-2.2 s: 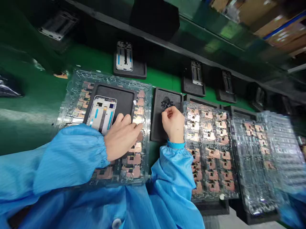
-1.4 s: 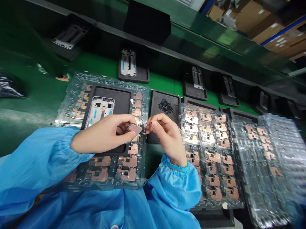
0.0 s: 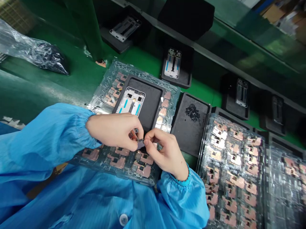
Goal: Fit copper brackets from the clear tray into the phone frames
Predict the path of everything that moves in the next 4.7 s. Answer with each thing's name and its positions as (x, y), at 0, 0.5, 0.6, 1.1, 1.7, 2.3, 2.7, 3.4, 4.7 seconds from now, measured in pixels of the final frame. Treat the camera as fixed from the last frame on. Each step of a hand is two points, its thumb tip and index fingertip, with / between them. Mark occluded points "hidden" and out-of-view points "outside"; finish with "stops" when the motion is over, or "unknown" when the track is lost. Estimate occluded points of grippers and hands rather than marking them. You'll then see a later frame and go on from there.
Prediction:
black tray with phone frame: (136, 107) (136, 107) (136, 107) (136, 107) (136, 107) (136, 107) (136, 107) (136, 107) (134, 118)
black tray with phone frame: (123, 31) (123, 31) (123, 31) (123, 31) (123, 31) (123, 31) (123, 31) (123, 31) (151, 41)
copper bracket: (139, 141) (137, 141) (137, 141) (154, 129) (175, 99) (133, 91) (132, 91) (132, 91) (136, 95)
left hand: (136, 142)/(138, 147) (136, 148)/(136, 150) (137, 149)/(136, 148) (153, 121)/(152, 132) (132, 108)/(136, 101) (121, 118)/(133, 118) (121, 117)/(133, 117) (120, 117)/(134, 117) (122, 102)/(117, 105)
right hand: (145, 140)/(145, 144) (148, 136)/(143, 143) (144, 137)/(144, 143) (147, 141)/(162, 122) (184, 99)/(178, 93) (132, 98)/(131, 93) (132, 97)/(130, 92) (132, 99)/(130, 92) (153, 64)/(157, 60)

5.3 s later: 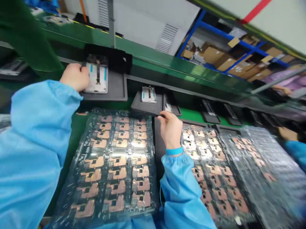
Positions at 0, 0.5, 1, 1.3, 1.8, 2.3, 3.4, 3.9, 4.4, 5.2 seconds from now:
black tray with phone frame: (103, 78) (116, 92) (135, 98) stops
black tray with phone frame: (148, 102) (121, 153) (122, 151) (122, 151) (113, 153) stops
copper bracket: (98, 61) (114, 84) (131, 91) stops
copper bracket: hidden hidden hidden hidden (141, 161) (141, 159) (142, 163) (141, 169) (139, 168) (151, 139)
left hand: (83, 69)/(84, 77) (121, 90)/(119, 86) (108, 103)/(109, 104) (94, 140)/(95, 141) (98, 158)/(92, 158) (138, 172)/(138, 169) (138, 161)/(146, 151) (140, 163)/(148, 153) (140, 161)/(146, 151) (115, 137)/(118, 131)
right hand: (160, 116)/(159, 113) (138, 192)/(135, 186) (163, 134)/(164, 136) (162, 135)/(161, 137) (160, 145)/(160, 146) (160, 156)/(161, 149) (147, 162)/(148, 157) (144, 170)/(150, 164) (144, 165)/(149, 162) (157, 137)/(150, 135)

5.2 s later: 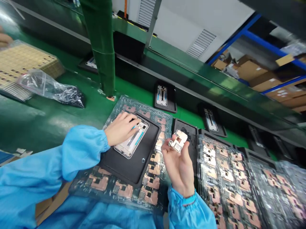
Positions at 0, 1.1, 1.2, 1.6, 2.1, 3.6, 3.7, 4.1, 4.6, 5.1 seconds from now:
black tray with phone frame: (131, 146) (131, 146) (131, 146) (131, 146) (131, 146) (159, 87) (156, 87) (165, 97) stops
black tray with phone frame: (90, 64) (90, 64) (90, 64) (90, 64) (90, 64) (90, 64) (90, 64) (123, 72) (130, 72) (147, 114)
copper bracket: (178, 141) (138, 119) (138, 119) (138, 119) (138, 120) (169, 76) (165, 76) (165, 88) stops
left hand: (139, 129)/(142, 124) (127, 143)/(138, 143) (127, 143)/(138, 143) (127, 143)/(138, 143) (127, 142)/(137, 140) (154, 81)/(151, 78) (151, 82)/(148, 79) (133, 90)/(131, 86) (139, 89)/(133, 86) (140, 134)/(138, 134)
right hand: (187, 140)/(178, 136) (137, 125)/(135, 122) (137, 125)/(135, 122) (137, 124)/(136, 121) (141, 126)/(137, 122) unknown

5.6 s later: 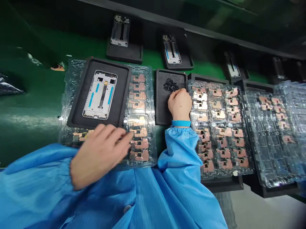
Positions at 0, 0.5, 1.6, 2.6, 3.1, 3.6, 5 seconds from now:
copper bracket: (139, 132) (133, 126) (129, 125) (126, 125) (127, 125) (128, 126) (126, 127)
left hand: (126, 142)/(130, 132) (129, 126)/(136, 120) (120, 116)/(130, 108) (117, 112)/(126, 103) (118, 113)/(127, 104) (119, 114)/(129, 106) (116, 110)/(127, 99)
right hand: (175, 93)/(174, 94) (141, 121)/(142, 124) (129, 120)/(132, 124) (129, 120)/(128, 121) (131, 121)/(130, 122) (129, 120)/(130, 125) (131, 118)/(128, 124)

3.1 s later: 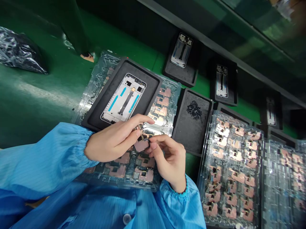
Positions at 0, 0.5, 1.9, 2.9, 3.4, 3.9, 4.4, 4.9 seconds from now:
copper bracket: (142, 140) (142, 141) (140, 144) (141, 144) (144, 144) (142, 145) (135, 155) (148, 148)
left hand: (141, 131)/(153, 123) (142, 133)/(154, 125) (141, 128)/(154, 118) (142, 130)/(156, 121) (145, 137)/(158, 125) (144, 139)/(159, 134) (145, 146)/(159, 142) (148, 150)/(154, 140)
right hand: (150, 142)/(149, 142) (149, 141)/(149, 146) (156, 143)/(148, 146) (153, 141)/(148, 151) (151, 142)/(151, 153) (156, 157)/(166, 144) (151, 160)/(151, 161) (138, 171)/(159, 156)

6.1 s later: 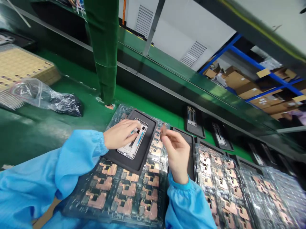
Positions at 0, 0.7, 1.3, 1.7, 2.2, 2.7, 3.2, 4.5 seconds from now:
copper bracket: (164, 132) (138, 123) (138, 123) (139, 123) (139, 123) (138, 122) (140, 125) (143, 124)
left hand: (136, 134)/(140, 131) (125, 140)/(137, 136) (126, 142)/(138, 138) (126, 142)/(138, 138) (126, 142)/(138, 136) (132, 129)/(135, 119) (136, 124)/(137, 119) (124, 132)/(121, 134)
right hand: (163, 135)/(164, 130) (138, 126)/(136, 124) (139, 127)/(137, 123) (140, 126)/(136, 123) (140, 128)/(137, 123) (142, 130)/(138, 124) (143, 130)/(146, 124) (147, 125)/(148, 121)

